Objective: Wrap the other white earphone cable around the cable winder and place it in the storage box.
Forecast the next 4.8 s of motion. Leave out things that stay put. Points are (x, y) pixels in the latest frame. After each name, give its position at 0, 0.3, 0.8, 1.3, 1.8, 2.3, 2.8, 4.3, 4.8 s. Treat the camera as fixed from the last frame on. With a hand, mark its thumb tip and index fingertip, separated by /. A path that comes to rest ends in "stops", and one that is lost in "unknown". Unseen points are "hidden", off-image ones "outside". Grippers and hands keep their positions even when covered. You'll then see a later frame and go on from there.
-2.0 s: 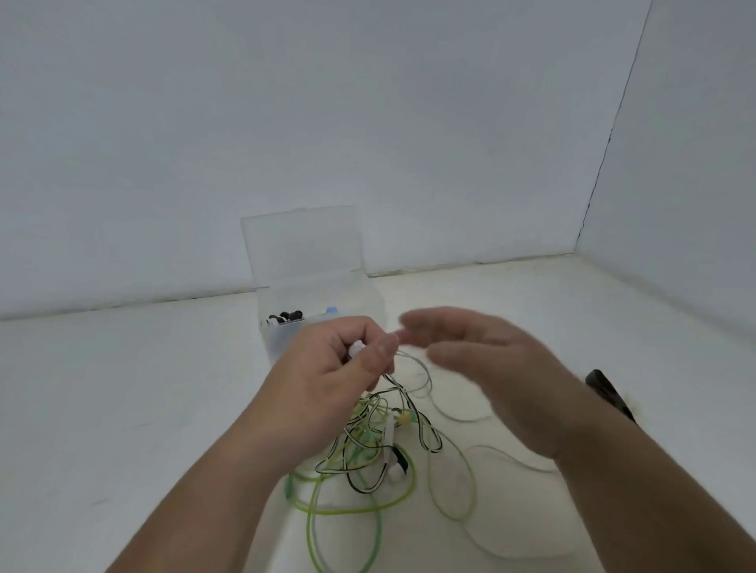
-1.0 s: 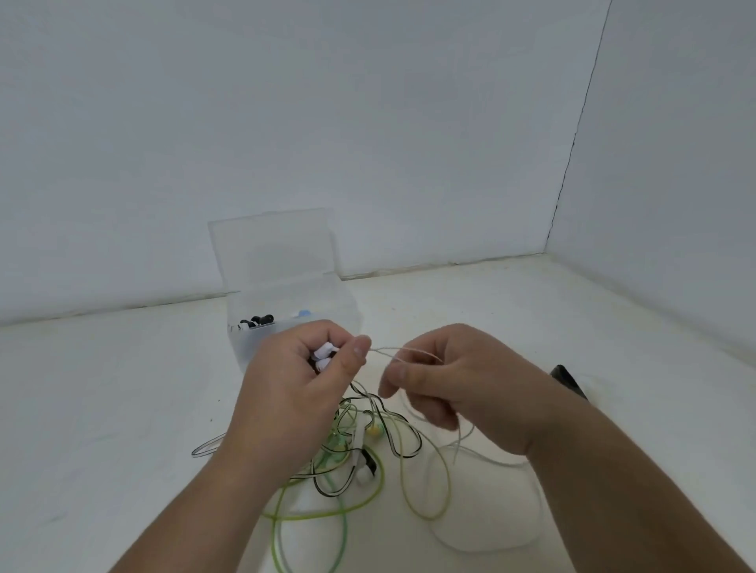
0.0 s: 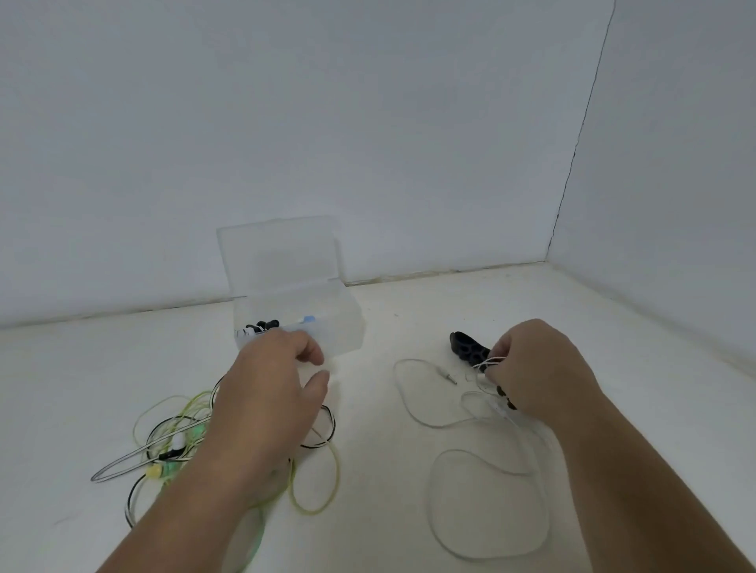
white earphone cable: (484, 431) (450, 418) (431, 420) (402, 433) (432, 419) (447, 443) (422, 447) (418, 457) (425, 456)
black cable winder: (503, 392) (415, 374) (370, 379) (358, 353) (318, 344) (387, 407) (344, 342) (362, 372) (374, 374)
left hand: (325, 367)/(322, 360) (337, 335)/(355, 330) (377, 393)/(378, 372) (348, 346)/(373, 342) (315, 339)/(335, 343) (381, 398)/(407, 411) (331, 337)/(347, 331) (353, 357)/(373, 360) (373, 367)/(373, 335)
right hand: (496, 373)/(491, 370) (407, 349)/(405, 347) (406, 371)/(388, 351) (389, 401)/(389, 395) (422, 358)/(425, 377) (457, 369)/(463, 369) (430, 346)/(427, 354) (404, 353)/(369, 351) (394, 365)/(395, 364)

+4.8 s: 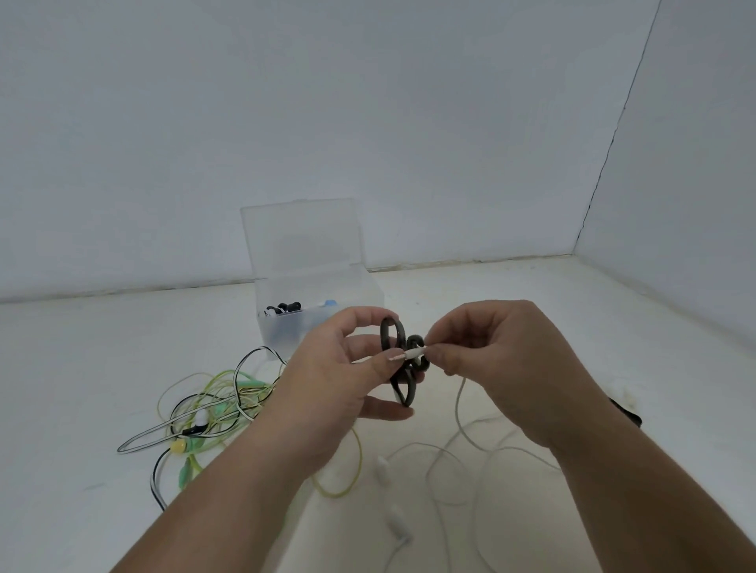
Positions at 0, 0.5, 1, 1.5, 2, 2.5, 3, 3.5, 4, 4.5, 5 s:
black cable winder: (402, 360) (411, 360) (406, 352) (408, 355) (402, 353) (404, 348) (391, 350) (392, 344) (398, 351) (402, 358) (411, 364)
left hand: (402, 353)/(401, 321) (425, 392)/(427, 322) (403, 351)/(419, 316) (406, 356)/(429, 320) (405, 350)/(433, 323) (406, 338)/(425, 316) (397, 330)/(424, 327) (417, 334)/(421, 331) (398, 336)/(412, 339) (391, 342)/(411, 354) (395, 352)/(414, 351)
right hand: (424, 351)/(426, 350) (426, 360)/(434, 359) (425, 360)/(418, 358) (432, 355)/(418, 353) (434, 348)/(412, 348) (419, 340)/(416, 361) (400, 355)/(399, 365) (398, 349)/(398, 373) (399, 345)/(409, 373) (405, 349)/(416, 367) (439, 326)/(444, 339)

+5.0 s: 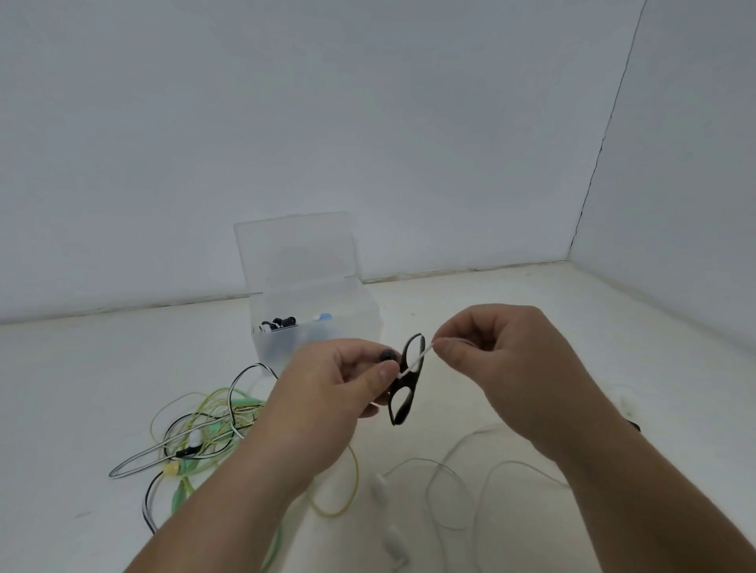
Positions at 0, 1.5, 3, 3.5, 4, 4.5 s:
white earphone cable: (446, 458) (443, 459) (445, 441) (428, 448) (413, 463) (438, 424)
black cable winder: (405, 378) (392, 368) (416, 380) (368, 344) (366, 341) (388, 364)
left hand: (389, 366)/(408, 364) (383, 358)/(394, 349) (406, 370)/(422, 361) (357, 334)/(364, 325) (358, 328)/(381, 337) (376, 353)/(391, 348)
right hand: (432, 339)/(437, 352) (414, 343)/(413, 376) (433, 337)/(437, 374) (391, 387)/(392, 430) (390, 428)/(403, 476) (442, 330)/(437, 368)

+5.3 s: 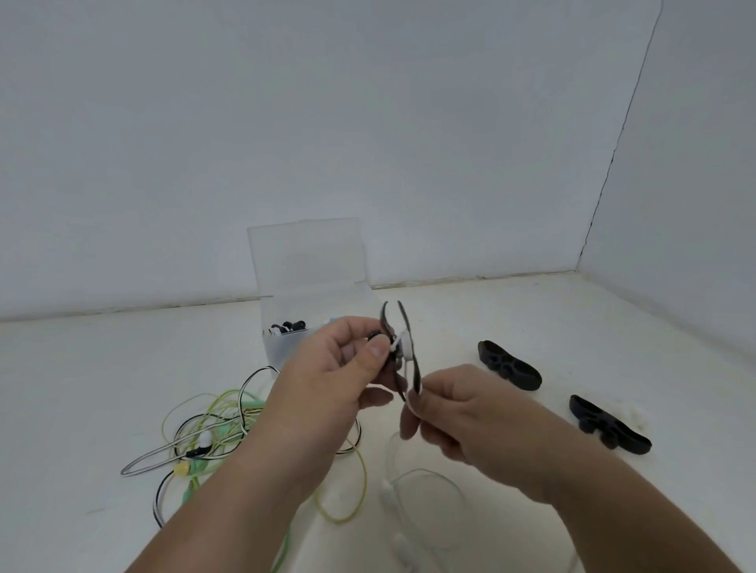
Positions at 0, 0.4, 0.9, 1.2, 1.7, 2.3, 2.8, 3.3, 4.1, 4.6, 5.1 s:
white earphone cable: (413, 449) (421, 456) (435, 430) (404, 427) (419, 418) (423, 421) (408, 416) (422, 424) (445, 421) (449, 427) (425, 399)
black cable winder: (399, 350) (400, 374) (428, 381) (388, 352) (405, 381) (416, 362) (363, 338) (378, 354) (380, 356) (420, 402) (410, 356)
left hand: (386, 340)/(396, 338) (394, 365)/(401, 356) (416, 373)/(431, 364) (376, 343)/(384, 338) (399, 370)/(408, 363) (416, 350)/(420, 346) (349, 330)/(360, 327) (367, 344)/(374, 342) (367, 346)/(378, 345) (410, 386)/(421, 383) (403, 346)/(408, 340)
right hand: (406, 388)/(407, 440) (401, 383)/(410, 422) (442, 350)/(444, 379) (399, 406)/(397, 443) (441, 344)/(437, 376) (421, 375)/(425, 424) (409, 426)/(388, 443) (409, 399)/(422, 445) (428, 381)/(413, 421) (476, 316)/(473, 355) (417, 395)/(414, 444)

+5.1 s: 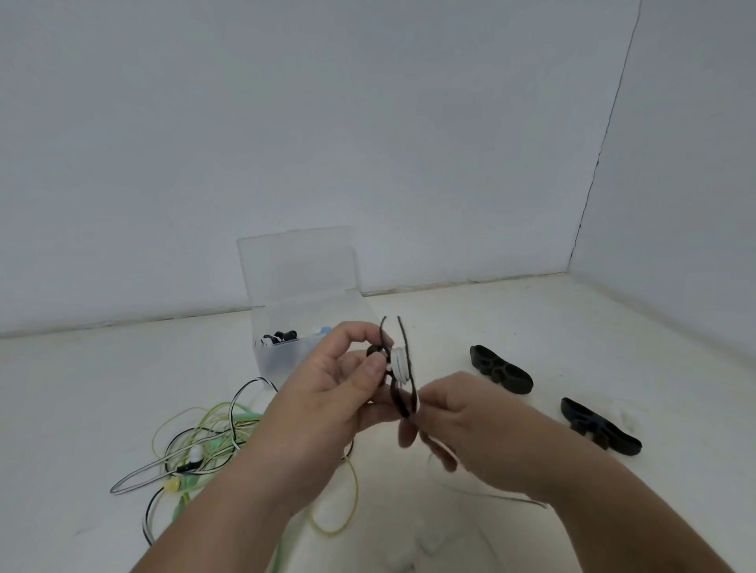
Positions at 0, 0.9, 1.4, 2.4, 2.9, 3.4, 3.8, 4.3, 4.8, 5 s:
white earphone cable: (413, 408) (426, 428) (416, 398) (403, 346) (392, 378) (371, 352) (364, 354) (380, 371) (403, 381) (416, 398)
black cable winder: (397, 365) (404, 401) (405, 377) (269, 332) (298, 317) (360, 342) (357, 343) (376, 359) (378, 364) (403, 398)
left hand: (390, 356)/(396, 349) (401, 384)/(410, 378) (402, 360)/(407, 355) (248, 327)/(253, 323) (279, 311)/(291, 305) (348, 333)/(356, 331) (346, 335)/(355, 335) (363, 345)/(375, 349) (363, 353)/(374, 353) (394, 384)/(408, 380)
right hand: (407, 403)/(404, 453) (425, 347)/(441, 378) (411, 358)/(424, 419) (468, 345)/(437, 330) (458, 357)/(459, 357) (385, 393)/(374, 427) (376, 419)/(385, 479) (368, 439)/(378, 504) (432, 354)/(440, 405) (429, 349)/(433, 396)

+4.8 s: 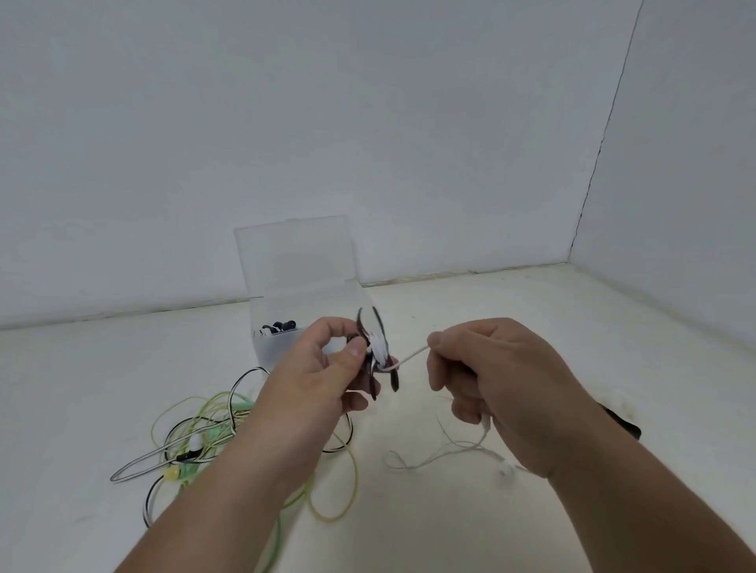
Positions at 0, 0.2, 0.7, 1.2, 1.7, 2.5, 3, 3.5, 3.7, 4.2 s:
white earphone cable: (402, 369) (415, 385) (417, 375) (378, 352) (382, 358) (386, 371) (408, 382) (433, 390) (414, 359) (358, 327)
black cable winder: (377, 352) (402, 385) (413, 368) (372, 346) (379, 352) (376, 356) (403, 383) (428, 395) (415, 366) (323, 303)
left hand: (361, 341)/(372, 341) (393, 372)/(407, 368) (405, 354)/(412, 350) (359, 338)/(370, 336) (365, 338)/(379, 343) (362, 345)/(370, 345) (396, 370)/(405, 366) (419, 380)/(435, 373) (414, 350)/(420, 345) (308, 302)/(332, 298)
right hand: (431, 341)/(439, 391) (428, 336)/(432, 382) (427, 352)/(429, 398) (383, 399)/(373, 433) (393, 407)/(376, 439) (403, 399)/(399, 435) (408, 361)/(413, 409) (444, 330)/(445, 353) (417, 348)/(437, 391) (414, 371)/(391, 365)

